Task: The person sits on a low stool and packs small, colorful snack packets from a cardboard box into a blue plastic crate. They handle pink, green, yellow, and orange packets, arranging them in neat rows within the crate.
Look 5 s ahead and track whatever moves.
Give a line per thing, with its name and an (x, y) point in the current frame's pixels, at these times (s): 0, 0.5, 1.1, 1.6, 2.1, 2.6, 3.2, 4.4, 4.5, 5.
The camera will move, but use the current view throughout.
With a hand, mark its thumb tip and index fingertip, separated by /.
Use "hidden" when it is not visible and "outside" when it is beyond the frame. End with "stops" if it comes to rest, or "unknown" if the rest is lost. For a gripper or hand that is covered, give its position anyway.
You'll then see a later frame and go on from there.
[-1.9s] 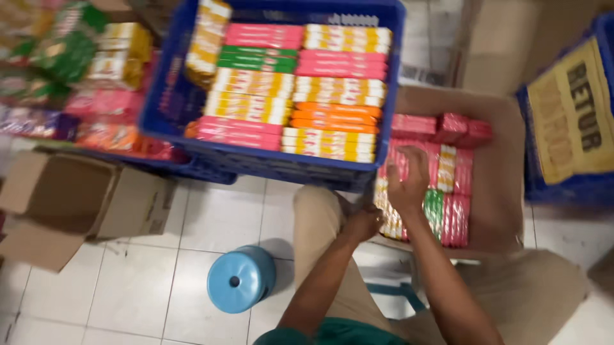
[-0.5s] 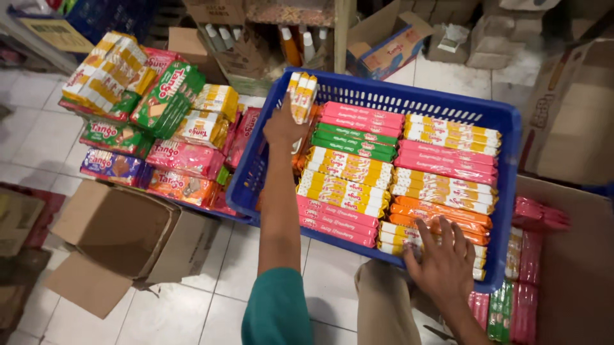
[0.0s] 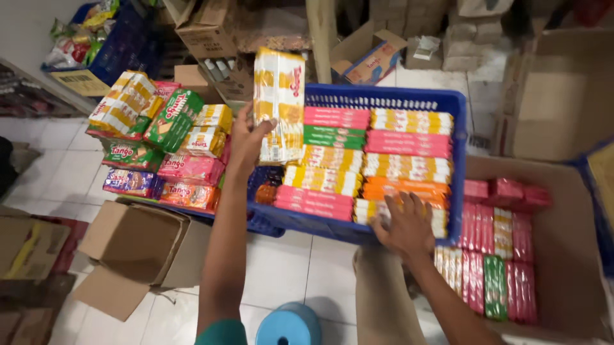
yellow and white Tango wafer bundle: (279, 105) (478, 248) (502, 292) (476, 291) (488, 295) stops
pink Tango wafer bundle: (315, 203) (315, 203) (315, 203) (315, 203) (315, 203) (315, 203) (315, 203) (321, 202) (333, 209) (497, 273)
left hand: (280, 121)/(258, 102) (457, 265)/(435, 222) (446, 303)/(431, 280) (455, 302)/(435, 274) (419, 287)/(407, 280) (298, 210)/(300, 210) (274, 192)/(272, 190) (334, 201)/(315, 176) (346, 204)/(333, 183) (536, 285)/(537, 249)
right hand: (378, 218)/(387, 196) (509, 275)/(493, 227) (489, 277)/(513, 291) (472, 296)/(471, 308) (434, 250)/(441, 247) (380, 233)/(385, 231) (376, 232)/(383, 230) (421, 308)/(420, 286) (437, 326)/(439, 302) (497, 317)/(555, 281)

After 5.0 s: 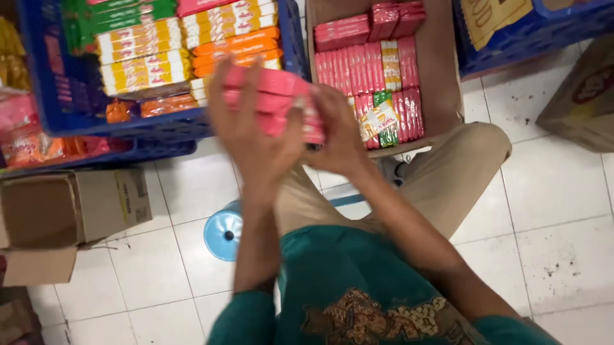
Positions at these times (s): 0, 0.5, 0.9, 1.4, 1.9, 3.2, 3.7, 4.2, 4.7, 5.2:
pink Tango wafer bundle: (272, 103) (369, 114) (357, 132) (364, 124) stops
yellow and white Tango wafer bundle: (146, 73) (146, 73) (146, 73) (146, 73) (146, 73) (117, 40) (372, 69) (392, 81) (353, 84) (344, 86)
left hand: (294, 100)/(257, 60) (292, 154)/(297, 147) (256, 152)/(273, 140) (272, 151)/(285, 141) (135, 97)/(126, 79) (141, 91)/(80, 39) (370, 94)/(351, 53) (311, 157)/(302, 145) (323, 146)/(307, 138) (322, 146)/(306, 139)
right hand: (290, 145)/(314, 89) (358, 129)/(365, 97) (357, 142)/(358, 118) (338, 110)/(341, 98) (230, 103)/(231, 94) (237, 116)/(243, 49) (373, 112)/(383, 59) (385, 95)/(395, 69) (353, 88)/(345, 76) (338, 91)/(339, 81)

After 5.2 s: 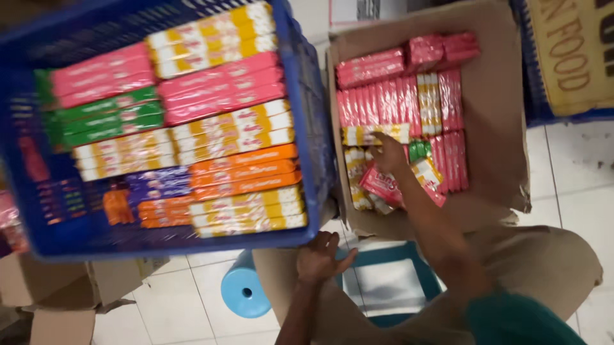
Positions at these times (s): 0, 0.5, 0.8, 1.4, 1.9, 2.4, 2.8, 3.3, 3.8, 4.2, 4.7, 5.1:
yellow and white Tango wafer bundle: (248, 213) (248, 213) (248, 213) (248, 213) (231, 203) (222, 236) (398, 270) (409, 134) (379, 145) (372, 138) stops
orange Tango wafer bundle: (245, 172) (245, 172) (245, 172) (245, 172) (245, 172) (245, 172) (245, 172) (245, 172) (245, 172) (245, 172) (245, 172) (240, 149)
left hand: (355, 248)/(336, 238) (312, 260)/(306, 264) (190, 209)/(181, 198) (180, 205)/(183, 195) (235, 225)/(218, 205) (220, 296)/(188, 254) outside (353, 241)/(349, 223) (333, 205)/(338, 197) (349, 213)/(339, 203) (312, 254)/(308, 256) (249, 168)/(244, 133)
right hand: (370, 146)/(371, 132) (300, 242)/(294, 223) (300, 266)/(288, 228) (359, 276)/(365, 240) (386, 261)/(401, 229) (400, 269)/(418, 237) (400, 316)/(483, 276) (428, 165)/(435, 123) (381, 159)/(376, 126) (364, 137)/(375, 116) (356, 230)/(351, 225) (364, 266)/(361, 259)

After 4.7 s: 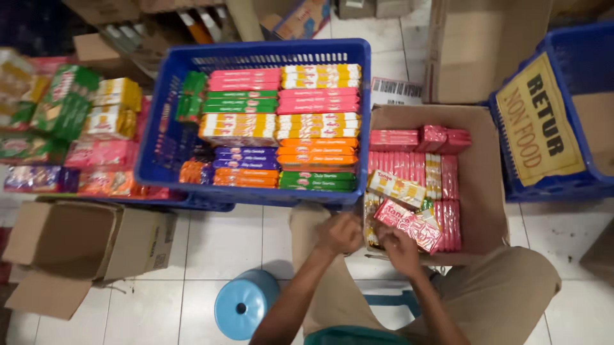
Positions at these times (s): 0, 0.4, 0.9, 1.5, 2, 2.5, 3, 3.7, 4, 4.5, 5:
orange Tango wafer bundle: (318, 153) (318, 151) (316, 152) (376, 152) (433, 211) (406, 221) (406, 215) stops
yellow and white Tango wafer bundle: (319, 126) (319, 126) (319, 126) (319, 126) (319, 126) (319, 126) (319, 126) (319, 126) (317, 124) (317, 123) (322, 98)
left hand: (360, 227)/(356, 229) (319, 167)/(324, 142) (317, 160)/(324, 135) (367, 195)/(345, 147) (410, 216)/(394, 192) (340, 233)/(345, 222) (338, 232)/(341, 221) (308, 163)/(303, 150) (315, 148)/(316, 114) (316, 142)/(318, 110) (315, 140)/(299, 91)
right hand: (382, 238)/(380, 233) (388, 261)/(386, 257) (410, 268)/(410, 263) (423, 250)/(433, 226) (424, 220)/(435, 200) (399, 220)/(413, 211) (406, 226)/(426, 213) (322, 184)/(325, 180) (321, 183)/(327, 181) (322, 183)/(328, 182) (318, 195)/(319, 165)

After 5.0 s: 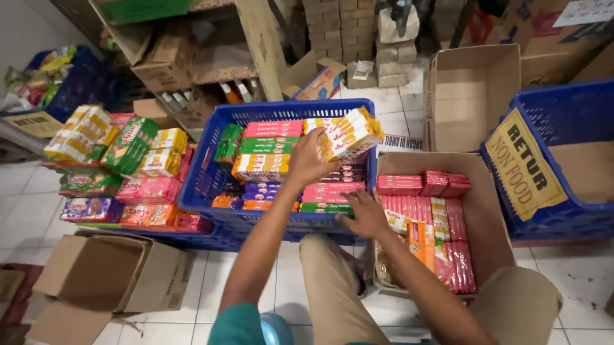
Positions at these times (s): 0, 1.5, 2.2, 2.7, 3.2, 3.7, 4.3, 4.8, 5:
pink Tango wafer bundle: (435, 252) (435, 252) (435, 252) (435, 252) (435, 252) (435, 252) (433, 251) (424, 263) (424, 263)
orange Tango wafer bundle: (422, 246) (422, 246) (427, 250) (431, 250) (459, 247) (491, 238) (471, 261) stops
yellow and white Tango wafer bundle: (343, 134) (466, 244) (456, 255) (460, 262) stops
left hand: (338, 166)/(326, 130) (412, 272)/(404, 256) (421, 268)/(411, 243) (455, 256)/(425, 227) (477, 255)/(449, 219) (436, 264)/(434, 238) (428, 262)/(425, 243) (415, 274)/(439, 257) (425, 266)/(439, 258)
right hand: (339, 218)/(339, 193) (456, 255)/(477, 251) (461, 253)/(472, 257) (478, 266)/(476, 255) (481, 241)/(491, 237) (482, 233)/(511, 219) (465, 262)/(472, 245) (460, 263)/(474, 256) (464, 259)/(477, 257)

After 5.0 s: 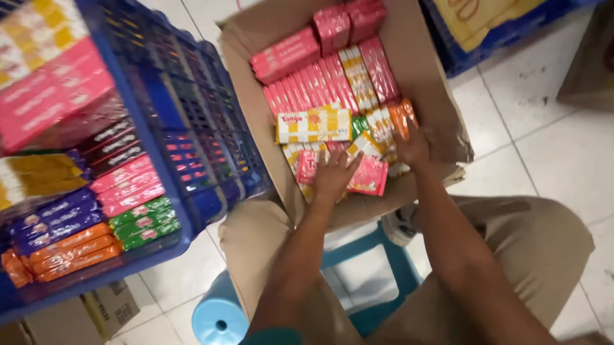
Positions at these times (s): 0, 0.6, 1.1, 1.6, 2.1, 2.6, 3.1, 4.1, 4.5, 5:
yellow and white Tango wafer bundle: (363, 149) (363, 149) (363, 149) (363, 149) (363, 149) (358, 155) (380, 136) (355, 53) (357, 66) (355, 65)
pink Tango wafer bundle: (342, 172) (354, 121) (380, 45) (382, 55) (384, 63) stops
orange Tango wafer bundle: (403, 123) (412, 134) stops
left hand: (346, 172)/(360, 155) (371, 148)/(328, 103) (354, 139)/(349, 113) (351, 138)/(346, 118) (345, 162)/(343, 141) (353, 184)/(354, 144) (389, 168)/(357, 118) (324, 156)/(317, 126) (321, 158)/(314, 131) (320, 166)/(317, 136)
right hand: (392, 133)/(407, 119) (347, 121)/(372, 90) (374, 59)/(405, 13) (377, 58)/(380, 41) (365, 114)/(381, 74) (380, 120)/(378, 100) (363, 129)/(407, 85) (349, 62)/(358, 39) (356, 93)/(364, 71) (354, 96)/(362, 72)

